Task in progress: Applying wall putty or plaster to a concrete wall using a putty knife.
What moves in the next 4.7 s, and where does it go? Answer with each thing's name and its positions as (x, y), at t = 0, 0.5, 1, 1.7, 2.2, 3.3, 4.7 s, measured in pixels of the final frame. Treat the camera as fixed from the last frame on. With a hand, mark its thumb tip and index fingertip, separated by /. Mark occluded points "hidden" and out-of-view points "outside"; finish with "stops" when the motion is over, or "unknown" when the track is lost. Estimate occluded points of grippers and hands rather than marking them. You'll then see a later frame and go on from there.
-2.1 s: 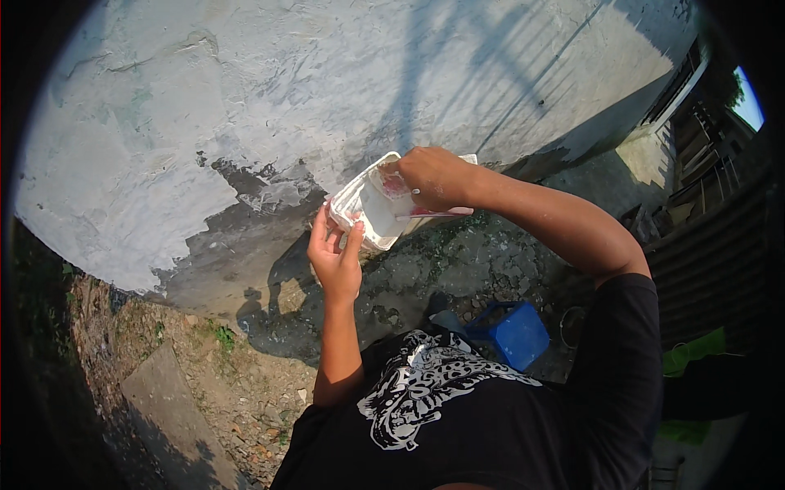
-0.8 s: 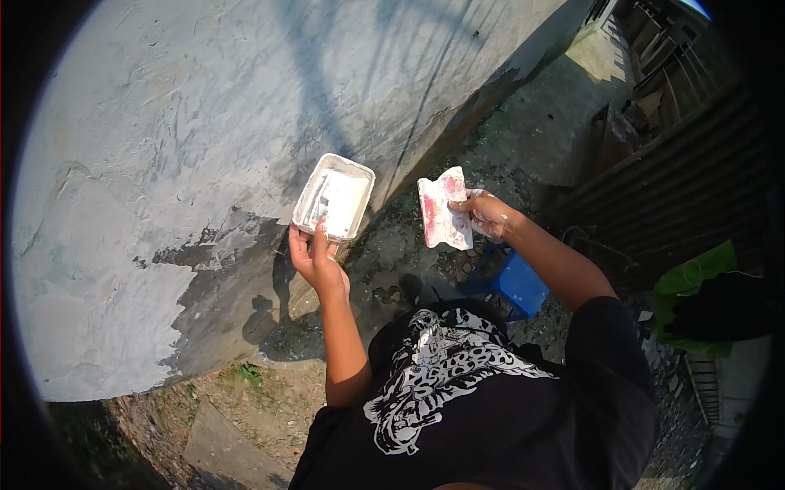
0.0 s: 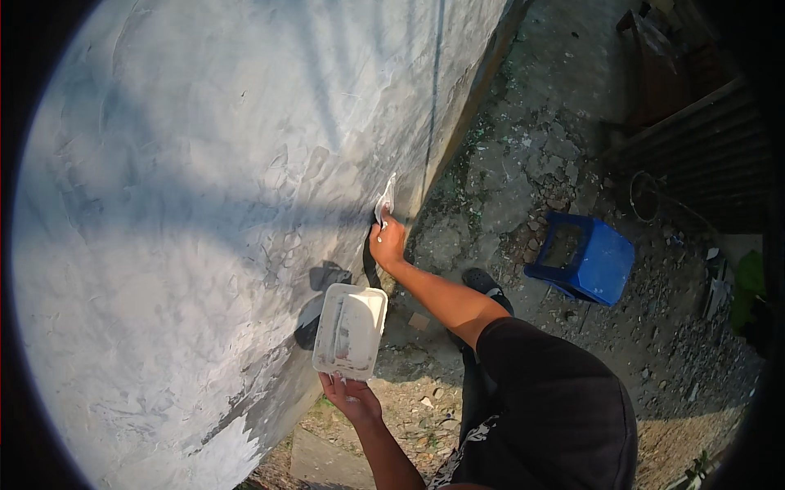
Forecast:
red plastic putty scraper: (386, 201) (417, 204) (378, 226) (409, 192) (369, 242) (390, 204) (388, 219)
left hand: (335, 372)/(320, 352) (330, 383)/(317, 358) (334, 384)/(318, 362) (328, 387)/(313, 363) (329, 378)/(315, 355) (337, 355)/(323, 332) (335, 384)/(318, 362)
right hand: (378, 224)/(382, 212) (418, 217)/(418, 212) (395, 240)/(386, 228) (414, 211)/(409, 198) (392, 252)/(378, 238) (393, 225)/(390, 208) (401, 236)/(392, 219)

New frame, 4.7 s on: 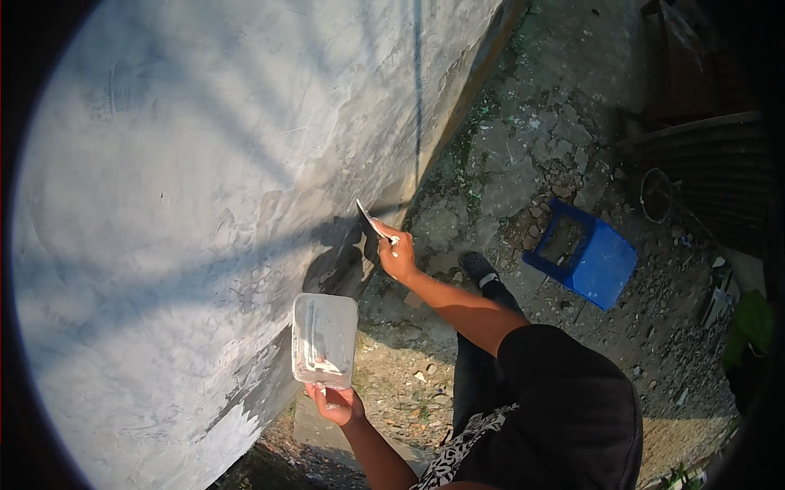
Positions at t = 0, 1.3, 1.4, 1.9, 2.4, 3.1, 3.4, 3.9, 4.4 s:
white plastic putty tub: (324, 339) (367, 473) (372, 489) outside outside outside outside outside outside
red plastic putty scraper: (372, 219) (440, 466) outside outside outside outside outside outside outside
left hand: (317, 386)/(303, 363) outside/(336, 473) outside/(340, 487) outside outside outside outside outside outside
right hand: (385, 237)/(376, 219) (458, 467)/(436, 464) outside outside outside outside outside outside outside

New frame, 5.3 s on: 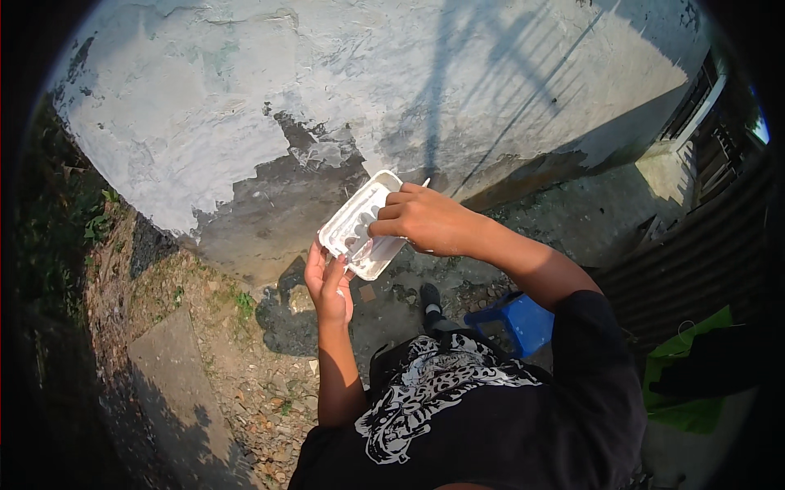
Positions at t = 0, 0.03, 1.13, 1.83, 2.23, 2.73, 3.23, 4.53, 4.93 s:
white plastic putty tub: (365, 225) (364, 226) (334, 261) (274, 209) (262, 179) (241, 181) (215, 209) (215, 207) (211, 198)
red plastic putty scraper: (386, 223) (384, 223) (336, 218) (333, 201) (323, 193) (340, 158) (267, 166) (302, 130) (263, 172)
left hand: (341, 255)/(328, 228) (340, 256)/(326, 229) (308, 282)/(299, 264) (254, 234)/(247, 222) (238, 202)/(235, 194) (213, 199)/(215, 190) (191, 224)/(195, 214) (189, 226)/(193, 214) (185, 214)/(190, 204)
right hand: (403, 234)/(379, 231) (400, 234)/(377, 232) (348, 213)/(337, 208) (338, 191)/(333, 184) (327, 185)/(324, 179) (334, 165)/(339, 165) (262, 179)/(268, 164) (295, 150)/(301, 133) (268, 187)/(264, 172)

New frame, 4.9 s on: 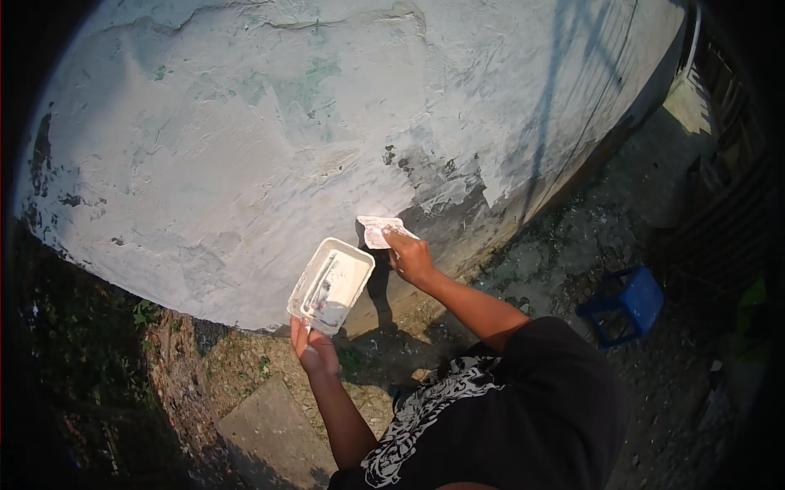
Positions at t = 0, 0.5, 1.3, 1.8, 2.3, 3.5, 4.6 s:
white plastic putty tub: (331, 285) (335, 278) (323, 267) (339, 266) (328, 281) (330, 271) (355, 258)
red plastic putty scraper: (384, 232) (410, 178) (387, 207) (432, 147) (464, 160) (416, 192) (417, 234)
left hand: (305, 319)/(300, 299) (305, 314)/(300, 293) (296, 307)/(290, 286) (311, 303)/(306, 282) (302, 320)/(296, 298) (304, 309)/(292, 291) (330, 290)/(312, 273)
right hand: (396, 247)/(387, 231) (414, 205)/(411, 181) (397, 227)/(387, 216) (436, 181)/(430, 155) (462, 183)/(463, 164) (423, 201)/(419, 191) (421, 240)/(411, 227)

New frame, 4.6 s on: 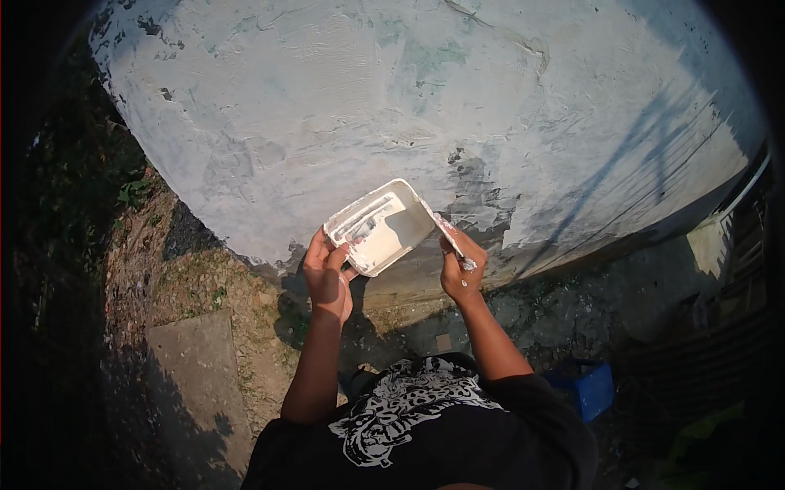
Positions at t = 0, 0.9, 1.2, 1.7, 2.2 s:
white plastic putty tub: (380, 228) (388, 233) (395, 233) (382, 238) (405, 257)
red plastic putty scraper: (446, 234) (477, 224) (471, 219) (462, 199) (421, 210)
left hand: (344, 246)/(333, 223) (349, 251)/(339, 227) (357, 251)/(348, 227) (349, 253)/(334, 229) (367, 256)/(366, 235)
right hand: (447, 241)/(444, 225) (489, 221)/(485, 201) (483, 219)/(485, 197) (482, 209)/(476, 182) (415, 225)/(395, 225)

